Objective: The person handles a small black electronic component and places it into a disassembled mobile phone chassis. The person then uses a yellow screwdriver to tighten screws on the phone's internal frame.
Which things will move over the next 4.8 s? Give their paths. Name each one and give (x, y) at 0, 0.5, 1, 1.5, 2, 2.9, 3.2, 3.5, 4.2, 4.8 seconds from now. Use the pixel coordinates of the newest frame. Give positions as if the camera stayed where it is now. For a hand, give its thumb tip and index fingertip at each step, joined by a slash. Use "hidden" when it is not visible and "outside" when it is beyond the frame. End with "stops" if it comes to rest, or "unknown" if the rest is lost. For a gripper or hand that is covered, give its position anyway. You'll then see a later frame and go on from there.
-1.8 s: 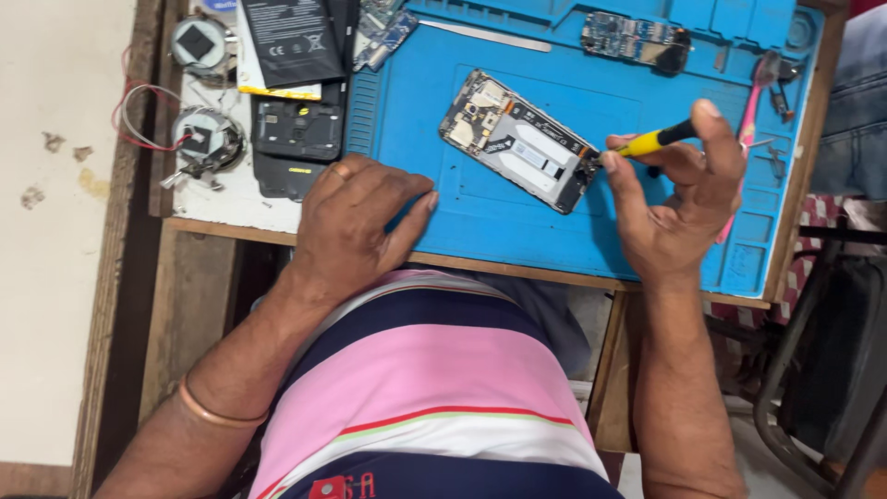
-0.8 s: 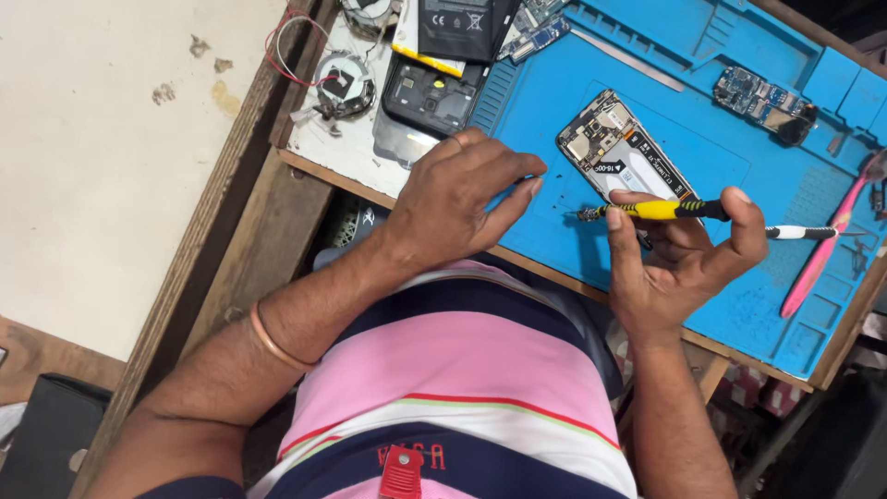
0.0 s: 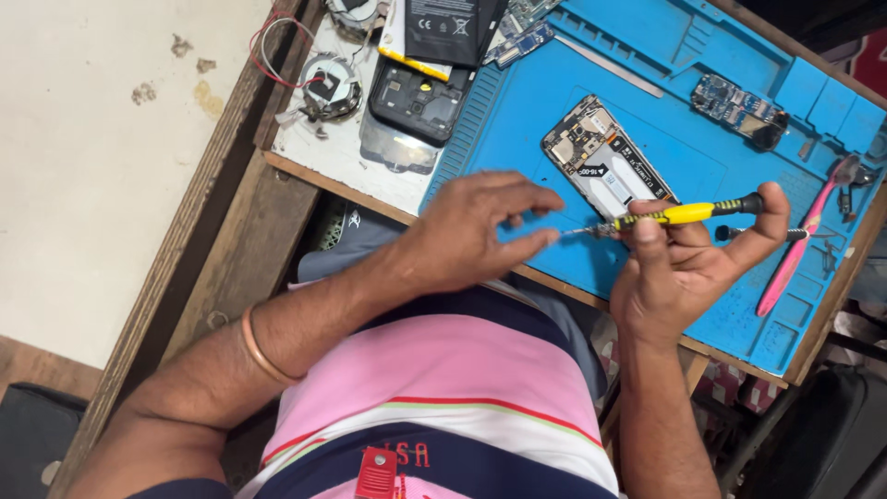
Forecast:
yellow and black screwdriver: (686, 213) (698, 211) (710, 233) (718, 257) (705, 260) (703, 259) (701, 260) (705, 260) (692, 267) (670, 282)
left hand: (555, 238)/(557, 205) (586, 257)/(583, 241) (585, 254)/(580, 244) (585, 259)/(578, 250) (584, 262)/(576, 253) (586, 257)/(577, 248) (585, 259)/(580, 251) (585, 258)/(577, 249) (584, 261)/(579, 254) (583, 271)/(580, 260)
right hand: (644, 216)/(758, 196) (671, 218)/(762, 186) (666, 235)/(794, 223) (666, 256)/(806, 255) (658, 258)/(792, 257) (655, 260)/(788, 259) (654, 260)/(784, 258) (655, 256)/(788, 259) (643, 266)/(777, 265) (619, 278)/(744, 289)

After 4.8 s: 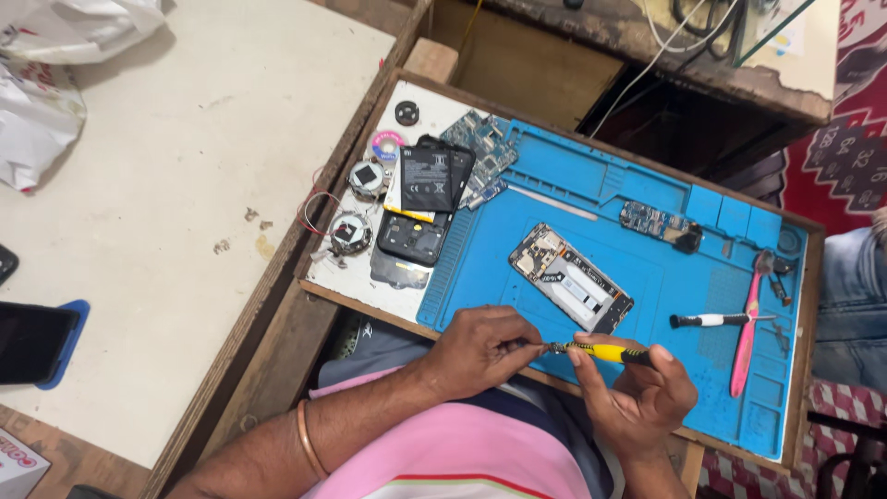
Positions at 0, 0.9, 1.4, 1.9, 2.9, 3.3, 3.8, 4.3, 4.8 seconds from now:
yellow and black screwdriver: (607, 352) (622, 350) (642, 334) (686, 301) (692, 325) (683, 327) (668, 335) (659, 333) (648, 330)
right hand: (574, 357)/(652, 348) (584, 357)/(670, 340) (601, 341)/(696, 317) (655, 310)/(732, 275) (663, 329)/(744, 314) (657, 327)/(736, 315) (641, 335)/(708, 324) (625, 336)/(694, 320) (616, 332)/(668, 311)

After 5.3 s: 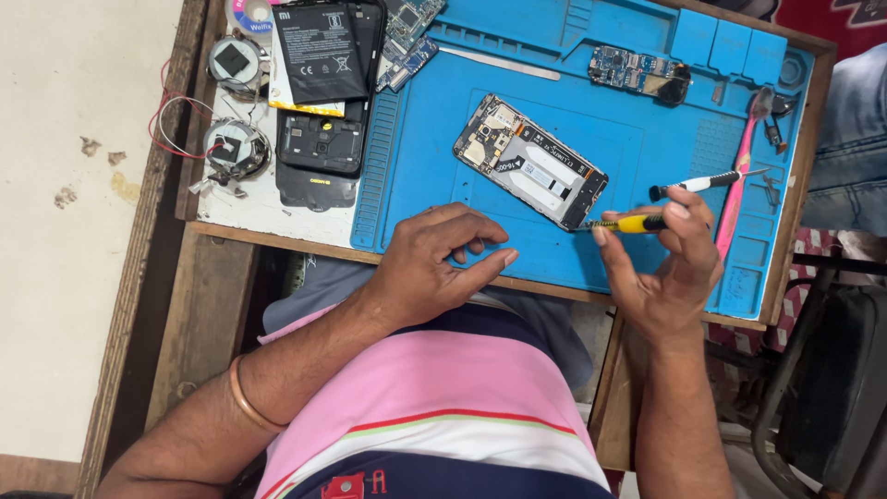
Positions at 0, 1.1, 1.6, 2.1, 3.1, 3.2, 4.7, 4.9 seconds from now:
yellow and black screwdriver: (632, 225) (634, 223) (641, 216) (639, 216) (640, 211) (643, 221) (527, 164) (562, 161)
left hand: (511, 260)/(501, 243) (515, 287)/(505, 271) (434, 221)/(467, 239) (451, 224)/(472, 241) (453, 223)/(470, 238) (453, 222)/(470, 239) (394, 174)/(437, 211) (421, 184)/(443, 180)
right hand: (597, 226)/(666, 205) (594, 227)/(679, 196) (598, 230)/(678, 191) (594, 223)/(683, 190) (593, 222)/(676, 186) (603, 230)/(686, 197) (503, 183)/(571, 139) (519, 179)/(611, 125)

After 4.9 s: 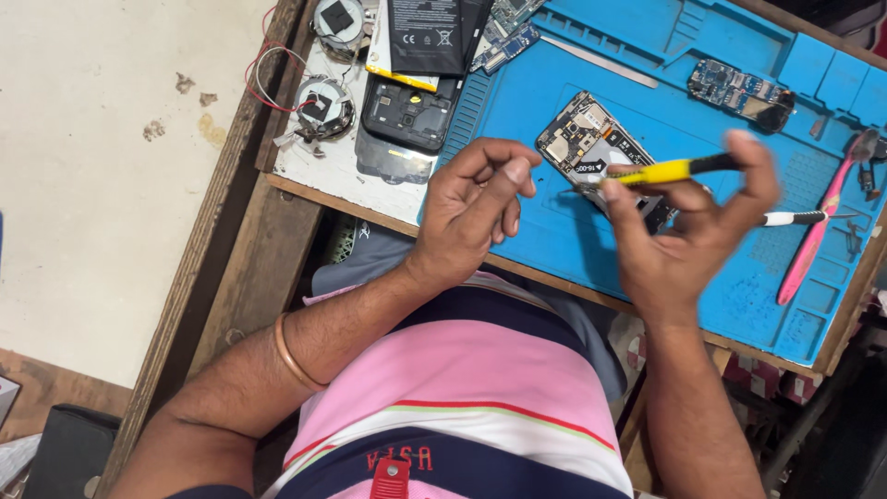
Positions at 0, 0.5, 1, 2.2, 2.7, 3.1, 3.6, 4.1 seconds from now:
yellow and black screwdriver: (665, 172) (693, 211) (701, 211) (741, 240) (714, 248) (717, 255) (718, 254) (774, 236)
left hand: (519, 173)/(538, 173) (583, 264)/(580, 237) (581, 260)/(576, 246) (567, 238)/(579, 244) (559, 230)/(567, 256) (562, 235)/(567, 256) (566, 224)/(575, 251) (550, 198)/(569, 217)
right hand: (609, 184)/(734, 143) (652, 224)/(760, 184) (654, 224)/(770, 189) (672, 256)/(824, 242) (649, 248)/(755, 223) (644, 255)/(779, 244) (654, 256)/(801, 251) (722, 243)/(869, 220)

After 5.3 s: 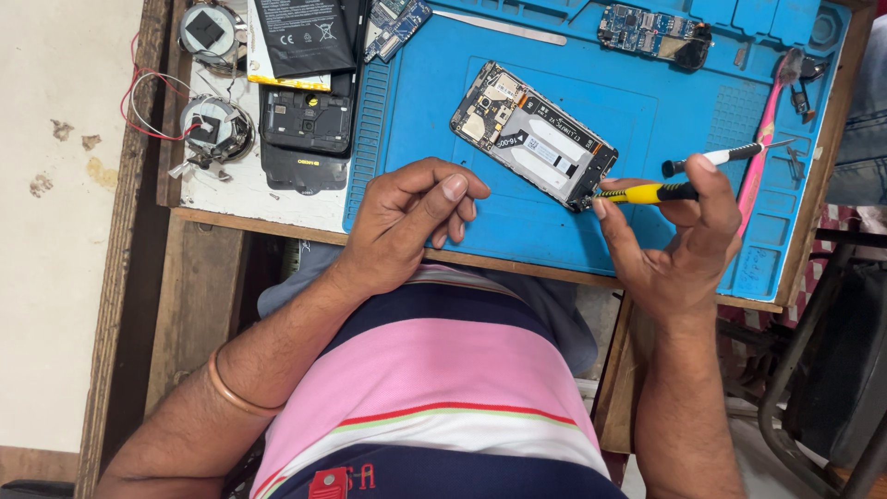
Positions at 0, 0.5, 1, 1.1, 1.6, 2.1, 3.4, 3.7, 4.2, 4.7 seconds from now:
yellow and black screwdriver: (642, 194) (632, 189) (637, 195) (637, 195) (636, 199) (627, 202) (626, 206) (627, 195) (609, 190) (612, 192)
left hand: (453, 184)/(481, 197) (454, 182)/(480, 197) (453, 181)/(479, 196) (454, 179)/(480, 194) (472, 208)/(480, 198) (471, 211)/(477, 204) (490, 224)/(493, 214) (482, 219)/(486, 210) (478, 204)/(485, 193) (479, 198)/(485, 189)
right hand: (606, 200)/(697, 160) (590, 199)/(666, 154) (590, 194)/(674, 164) (589, 198)/(676, 168) (586, 202)/(670, 168) (579, 219)/(655, 180) (573, 225)/(658, 173) (581, 198)/(668, 151) (569, 191)/(643, 152) (572, 194)/(638, 158)

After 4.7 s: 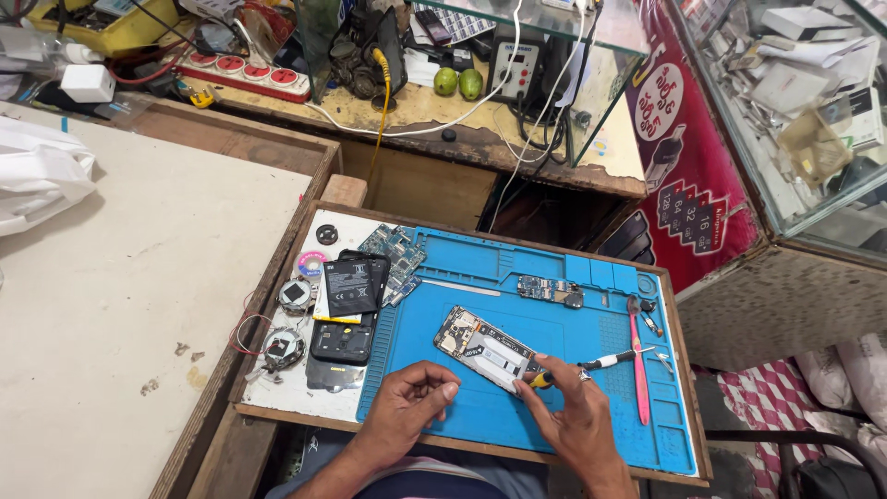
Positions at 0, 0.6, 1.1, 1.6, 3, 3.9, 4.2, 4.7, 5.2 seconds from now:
left hand: (454, 391)/(458, 388) (451, 385)/(456, 384) (452, 381)/(456, 382) (450, 376)/(455, 375) stops
right hand: (519, 389)/(544, 352) (534, 401)/(547, 360) (539, 396)/(546, 358) (530, 382)/(540, 354) (520, 371)/(533, 353) (533, 384)/(539, 358) (525, 372)/(535, 348) (524, 381)/(544, 360) (528, 381)/(551, 355)

